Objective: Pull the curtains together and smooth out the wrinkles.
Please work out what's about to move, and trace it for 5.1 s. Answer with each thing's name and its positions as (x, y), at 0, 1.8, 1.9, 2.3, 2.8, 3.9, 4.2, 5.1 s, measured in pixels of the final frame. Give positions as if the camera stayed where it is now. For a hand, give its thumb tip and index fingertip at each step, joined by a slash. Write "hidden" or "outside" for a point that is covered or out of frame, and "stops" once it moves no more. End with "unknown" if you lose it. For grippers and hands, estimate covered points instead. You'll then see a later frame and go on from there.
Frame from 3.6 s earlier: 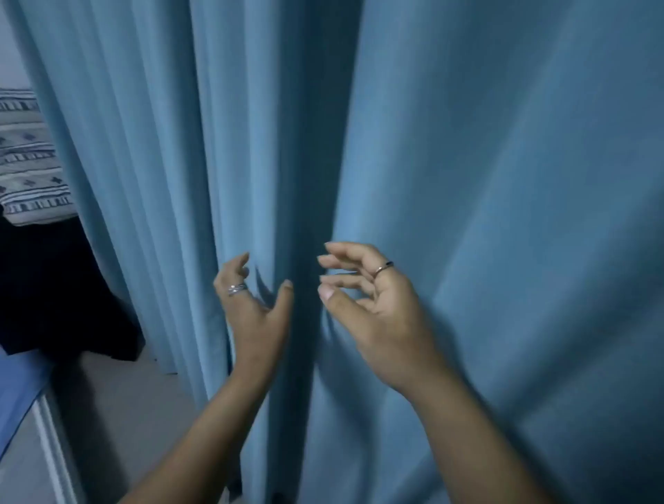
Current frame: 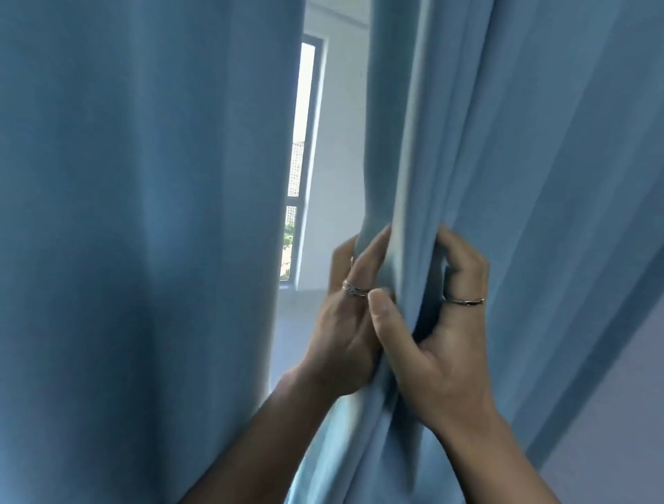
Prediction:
blue curtain panel: (456, 218) (640, 211) (648, 209) outside outside outside outside outside
right hand: (382, 294)/(429, 223) (654, 218)/outside (663, 217)/outside outside outside outside outside outside

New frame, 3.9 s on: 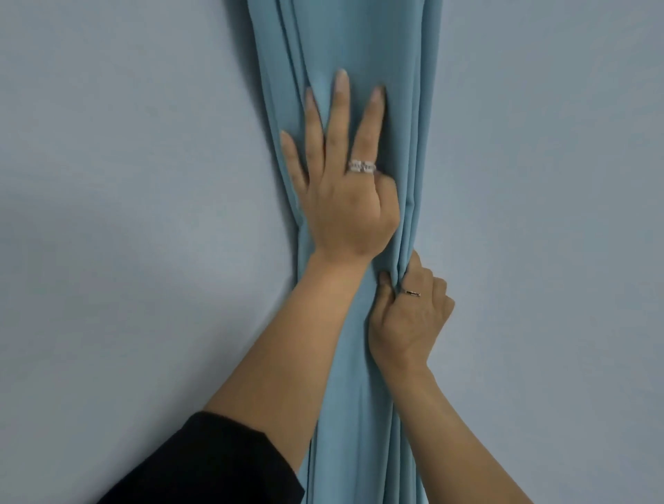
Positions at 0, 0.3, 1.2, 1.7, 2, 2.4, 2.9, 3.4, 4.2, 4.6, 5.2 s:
blue curtain panel: (358, 249) (376, 251) (368, 211) (386, 169) (382, 156) (342, 203) (289, 384) outside hidden hidden hidden
left hand: (362, 168)/(368, 93) (419, 132)/(384, 82) (344, 46)/outside outside (362, 20)/outside (328, 204)/(281, 170) (265, 424)/(269, 382) unknown
right hand: (390, 275)/(414, 252) (399, 274)/(424, 250) (379, 22)/outside outside outside (350, 214)/(408, 143) (275, 480)/(360, 365) unknown

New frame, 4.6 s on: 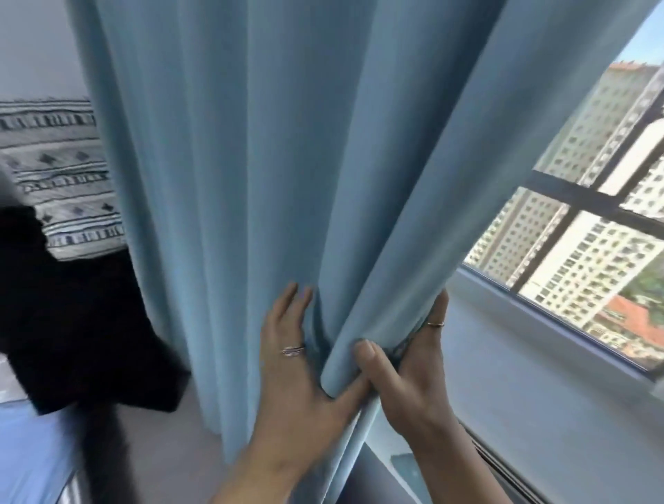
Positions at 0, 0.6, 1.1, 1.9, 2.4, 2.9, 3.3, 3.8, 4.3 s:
blue curtain panel: (311, 197) (278, 150) (204, 125) (125, 74) (110, 75) (113, 64) (99, 60) (94, 59) (101, 69)
left hand: (382, 367)/(307, 282) (307, 261)/(264, 217) (233, 221)/(186, 178) (167, 167)/(153, 138) (145, 149)/(106, 111) (131, 124)/(95, 97) (114, 109)/(75, 80) (105, 97)/(75, 69) (104, 95)/(87, 79)
right hand: (361, 328)/(405, 265) (267, 244)/(288, 220) (190, 204)/(222, 185) (138, 130)/(142, 114) (116, 118)/(139, 116) (102, 100)/(116, 95) (94, 87)/(106, 86) (85, 74)/(100, 76) (94, 73)/(108, 77)

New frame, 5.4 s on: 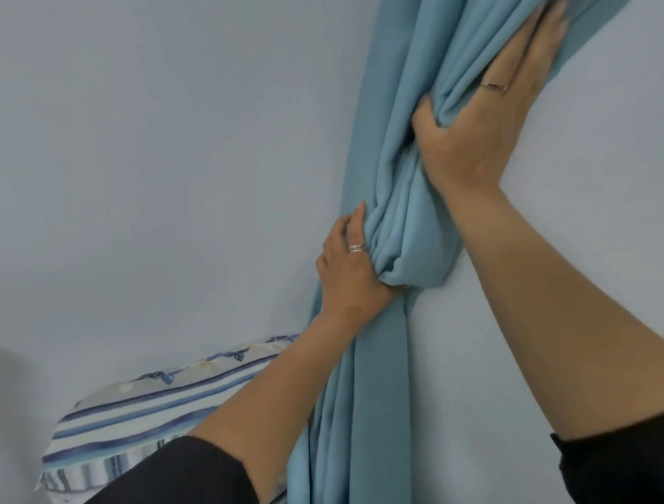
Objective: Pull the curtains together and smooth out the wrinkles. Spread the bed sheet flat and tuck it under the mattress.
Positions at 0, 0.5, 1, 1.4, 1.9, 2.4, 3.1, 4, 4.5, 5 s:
blue curtain panel: (405, 223) (359, 214) (363, 235) (360, 260) (337, 312) (407, 395) outside hidden hidden hidden
left hand: (409, 276)/(357, 205) (360, 255)/(326, 214) (369, 280)/(321, 236) (352, 385)/(325, 343) (341, 456)/(311, 400) outside outside unknown

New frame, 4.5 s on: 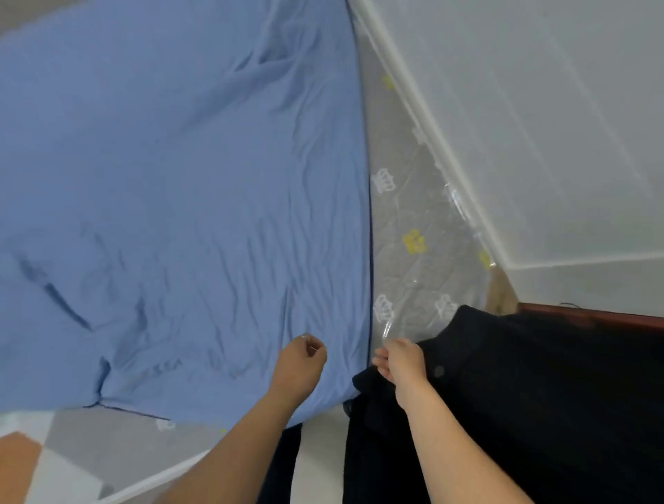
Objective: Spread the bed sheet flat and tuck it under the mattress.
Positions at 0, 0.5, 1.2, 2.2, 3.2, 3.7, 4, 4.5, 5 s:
blue bed sheet: (182, 208) (235, 260) (282, 251) (315, 261) (317, 258) (339, 282) (326, 271) (306, 254) (317, 209)
left hand: (321, 352)/(324, 357) (346, 342)/(343, 347) (368, 330)/(361, 313) (446, 337)/(442, 338) (410, 335)/(406, 327) (446, 351)/(448, 352) unknown
right hand: (387, 348)/(379, 348) (355, 322)/(358, 321) (432, 195)/(436, 203) (474, 264)/(472, 271) (492, 299)/(484, 296) unknown

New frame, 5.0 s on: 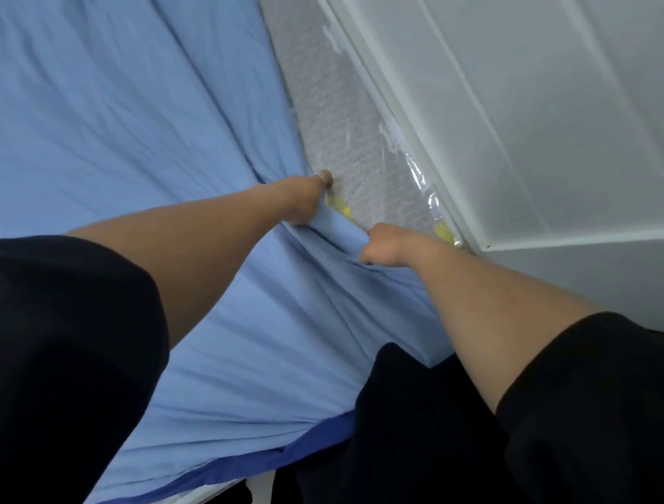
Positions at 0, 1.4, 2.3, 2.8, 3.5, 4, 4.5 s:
blue bed sheet: (197, 177) (221, 215) (139, 304) (161, 342) (203, 343) (156, 368) (60, 412)
left hand: (306, 205)/(327, 189) (341, 270)/(333, 220) outside/(166, 484) outside outside/(248, 482) outside outside
right hand: (362, 260)/(370, 253) (375, 227)/(398, 191) (285, 443)/(294, 421) (295, 470)/(292, 452) (307, 474)/(307, 449) outside outside

